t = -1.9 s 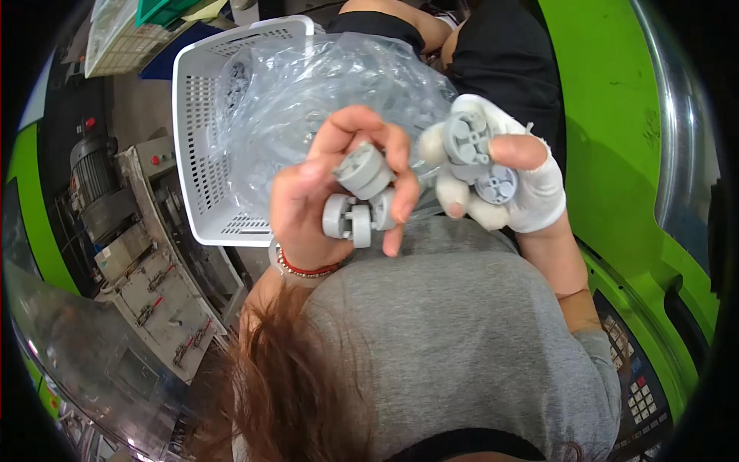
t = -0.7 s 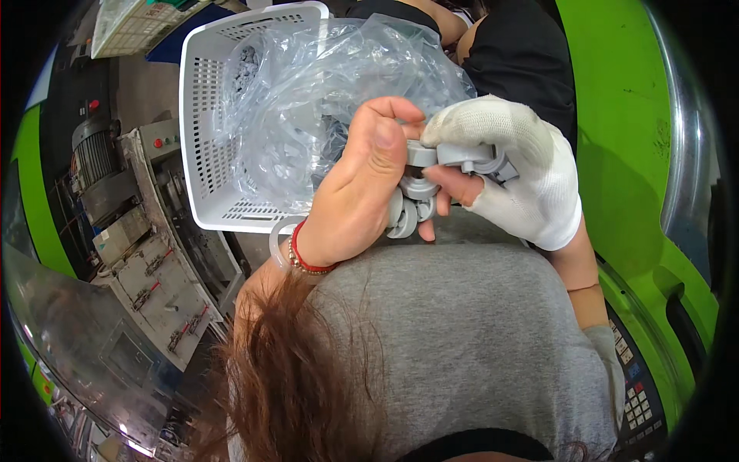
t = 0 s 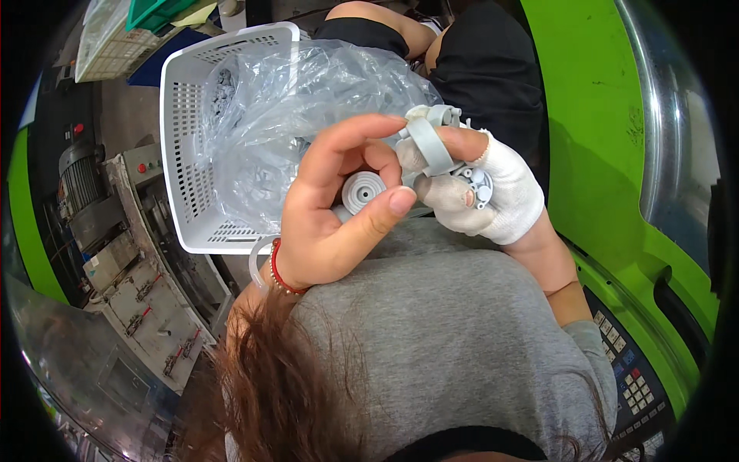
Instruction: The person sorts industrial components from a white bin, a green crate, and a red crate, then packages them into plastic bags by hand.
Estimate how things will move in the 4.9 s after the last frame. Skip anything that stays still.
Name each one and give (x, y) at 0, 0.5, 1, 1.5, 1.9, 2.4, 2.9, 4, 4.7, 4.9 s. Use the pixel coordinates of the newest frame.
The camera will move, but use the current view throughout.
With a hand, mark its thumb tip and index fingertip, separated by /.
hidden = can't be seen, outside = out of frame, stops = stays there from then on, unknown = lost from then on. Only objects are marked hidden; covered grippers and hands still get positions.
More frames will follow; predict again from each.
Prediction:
small bunch of gray plastic wheels: (448, 156) (243, 84) hidden hidden hidden hidden hidden hidden hidden hidden
handful of gray plastic wheels: (363, 194) (338, 185) (323, 190) (273, 172) (305, 203) (297, 209) (273, 183) (281, 218) (265, 184) (278, 142)
left hand: (404, 201)/(389, 117) (330, 145)/(341, 133) (313, 152)/(329, 138) (198, 121)/(282, 81) (262, 133)/(325, 102) (264, 134)/(309, 128) (243, 133)/(279, 103) (242, 166)/(326, 140) (219, 133)/(255, 128) (242, 129)/(265, 115)
right hand: (442, 125)/(404, 145) (230, 75)/(234, 74) (225, 59)/(227, 64) (304, 156)/(286, 122) (337, 129)/(315, 103) (351, 93)/(327, 79) (377, 68)/(322, 78) (323, 186)/(292, 126) (361, 72)/(319, 110) (358, 71)/(315, 103)

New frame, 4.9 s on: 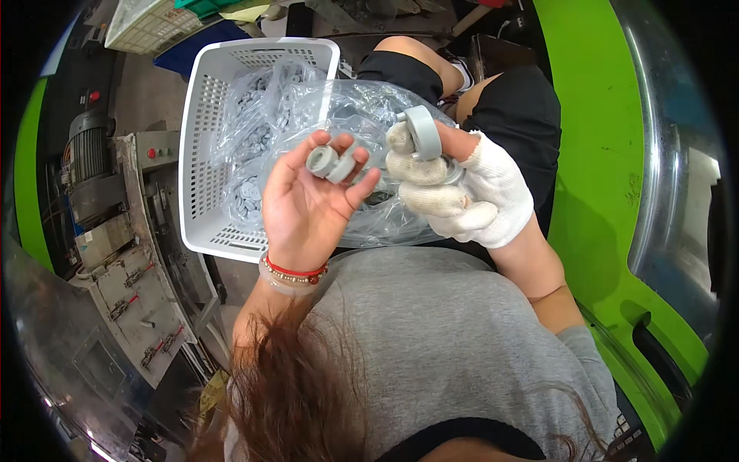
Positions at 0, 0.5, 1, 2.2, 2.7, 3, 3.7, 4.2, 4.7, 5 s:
handful of gray plastic wheels: (331, 163) (339, 167) (323, 197) (321, 181) (397, 190) (405, 188) (311, 188) hidden hidden hidden
large clear plastic bag: (364, 144) (364, 144) (364, 144) (364, 144) (364, 144) (364, 144) (364, 144) (347, 155) (339, 134) (343, 134)
left hand: (298, 142)/(324, 135) (347, 192)/(333, 133) (370, 190)/(338, 128) (385, 281)/(272, 98) (365, 225)/(322, 137) (381, 206)/(363, 154) (293, 137)/(322, 123) (229, 90)/(229, 92) (264, 143)/(264, 146) (260, 106)/(249, 108)
right hand: (428, 121)/(390, 142) (449, 132)/(405, 152) (390, 205)/(384, 155) (397, 165)/(382, 152) (379, 202)/(378, 168) (399, 146)/(373, 190) (323, 200)/(285, 159) (406, 146)/(406, 136) (398, 141)/(395, 131) (398, 137)/(396, 131)

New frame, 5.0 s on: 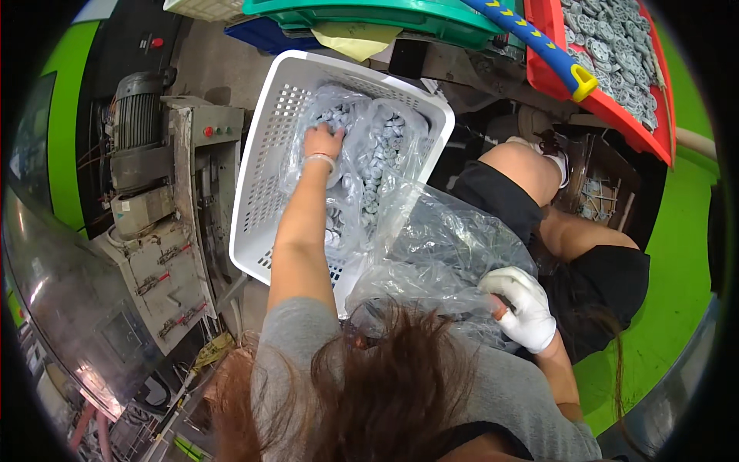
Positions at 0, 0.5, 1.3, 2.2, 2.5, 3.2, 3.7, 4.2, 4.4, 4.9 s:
large clear plastic bag: (436, 268) (440, 266) (451, 268) (467, 269) (459, 269) (458, 268) (454, 269) (486, 257) (514, 288) (466, 244)
clear bag of gray parts: (329, 125) (320, 126) (320, 128) (328, 135) (327, 134) (333, 140) stops
clear bag of gray wheels: (383, 156) (383, 156) (371, 162) (382, 175) stops
left hand: (342, 129)/(329, 126) (345, 121)/(343, 116) (396, 179)/(394, 162) (321, 131)/(305, 126) (295, 138)/(289, 134) (370, 158)/(339, 138) (361, 176)/(355, 154) (465, 380)/(502, 386) (481, 389)/(507, 392) (490, 365)/(497, 359)
right hand: (488, 301)/(488, 290) (490, 301)/(489, 287) (486, 299)/(486, 284) (491, 317)/(497, 301) (489, 309)/(491, 294) (491, 303)/(492, 286) (501, 344)/(504, 308) (524, 382)/(520, 364) (586, 412)/(585, 376) (493, 367)/(526, 316)

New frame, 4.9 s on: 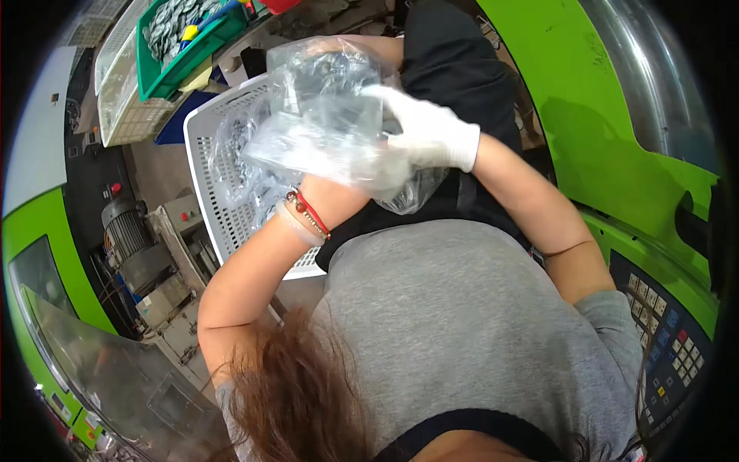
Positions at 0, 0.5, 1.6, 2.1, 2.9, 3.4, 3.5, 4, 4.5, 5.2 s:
large clear plastic bag: (341, 125) (407, 193) (314, 154) (328, 154) (331, 156) (304, 176) (318, 168) (324, 167) (304, 181) (326, 160)
large handful of gray plastic wheels: hidden hidden (417, 160) (400, 145) (378, 142) (345, 181) (325, 192) (327, 194) (330, 204) (328, 192)
left hand: (387, 159)/(391, 151) (334, 274)/(350, 225) (383, 124)/(410, 120) (385, 115)/(423, 117) (351, 118)/(382, 111) (308, 161)/(338, 149) (294, 174)/(322, 158) (304, 174)/(331, 161) (305, 188)/(331, 173) (294, 171)/(333, 157)
right hand: (372, 148)/(364, 96) (480, 103)/(462, 89) (353, 120)/(349, 84) (426, 146)/(427, 136) (464, 110)/(466, 103) (374, 143)/(348, 120) (385, 128)/(362, 119) (383, 138)/(370, 125) (341, 175)/(330, 162) (331, 160)/(340, 152)

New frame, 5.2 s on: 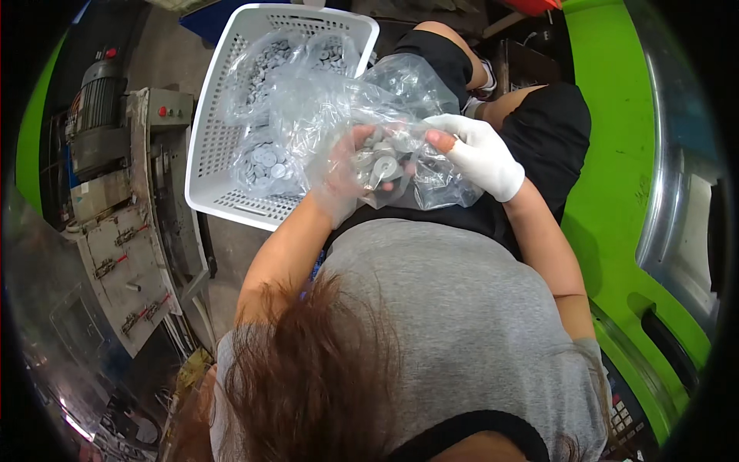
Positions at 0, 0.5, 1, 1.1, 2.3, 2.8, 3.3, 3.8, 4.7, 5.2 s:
large clear plastic bag: (369, 127) (383, 131) (364, 129) (364, 131) (245, 137) stops
large handful of gray plastic wheels: (383, 162) (368, 152) (345, 174) (330, 188) (364, 188) (388, 194) (390, 192) (391, 188) (413, 222) (413, 224)
few gray plastic wheels: hidden hidden hidden hidden hidden (449, 160) (466, 161) (499, 143) (476, 186) (476, 190)
left hand: (363, 121)/(405, 132) (353, 123)/(388, 122) (328, 147)/(354, 141) (314, 161)/(339, 153) (340, 153)/(380, 146) (369, 154)/(412, 153) (371, 154)/(412, 155) (365, 151)/(412, 153) (416, 167)/(457, 190) (412, 179)/(452, 192)
right hand: (430, 138)/(425, 133) (489, 133)/(481, 130) (443, 151)/(440, 122) (453, 129)/(442, 118) (386, 187)/(380, 149) (442, 187)/(455, 140) (464, 182)/(472, 134) (534, 144)/(472, 121) (452, 205)/(448, 183) (448, 204)/(444, 180)

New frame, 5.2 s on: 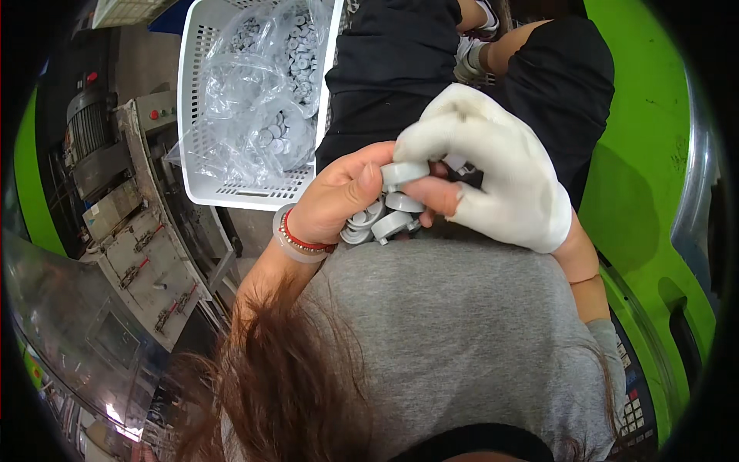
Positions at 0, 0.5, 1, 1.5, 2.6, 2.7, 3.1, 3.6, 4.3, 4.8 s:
large handful of gray plastic wheels: (381, 217) (386, 206) (383, 209) (394, 211) (400, 208) (395, 210) (393, 209) (352, 191) (295, 141) (314, 128)
few gray plastic wheels: (460, 165) (470, 129) (469, 137) hidden (459, 194) (457, 193) (455, 166) (337, 33) hidden hidden
left hand: (363, 167)/(436, 164) (382, 172)/(430, 162) (382, 179)/(419, 139) (401, 191)/(431, 135) (403, 192)/(425, 144) (394, 183)/(421, 153) (393, 154)/(423, 154) (347, 136)/(393, 149) (271, 97)/(309, 87) (290, 76)/(339, 68)
right hand: (423, 187)/(414, 157) (464, 102)/(435, 130) (523, 112)/(447, 124) (437, 194)/(422, 164) (432, 144)/(431, 178) (427, 153)/(430, 184) (429, 190)/(404, 141) (336, 15)/(326, 29) (308, 79)/(292, 61) (343, 113)/(320, 84)

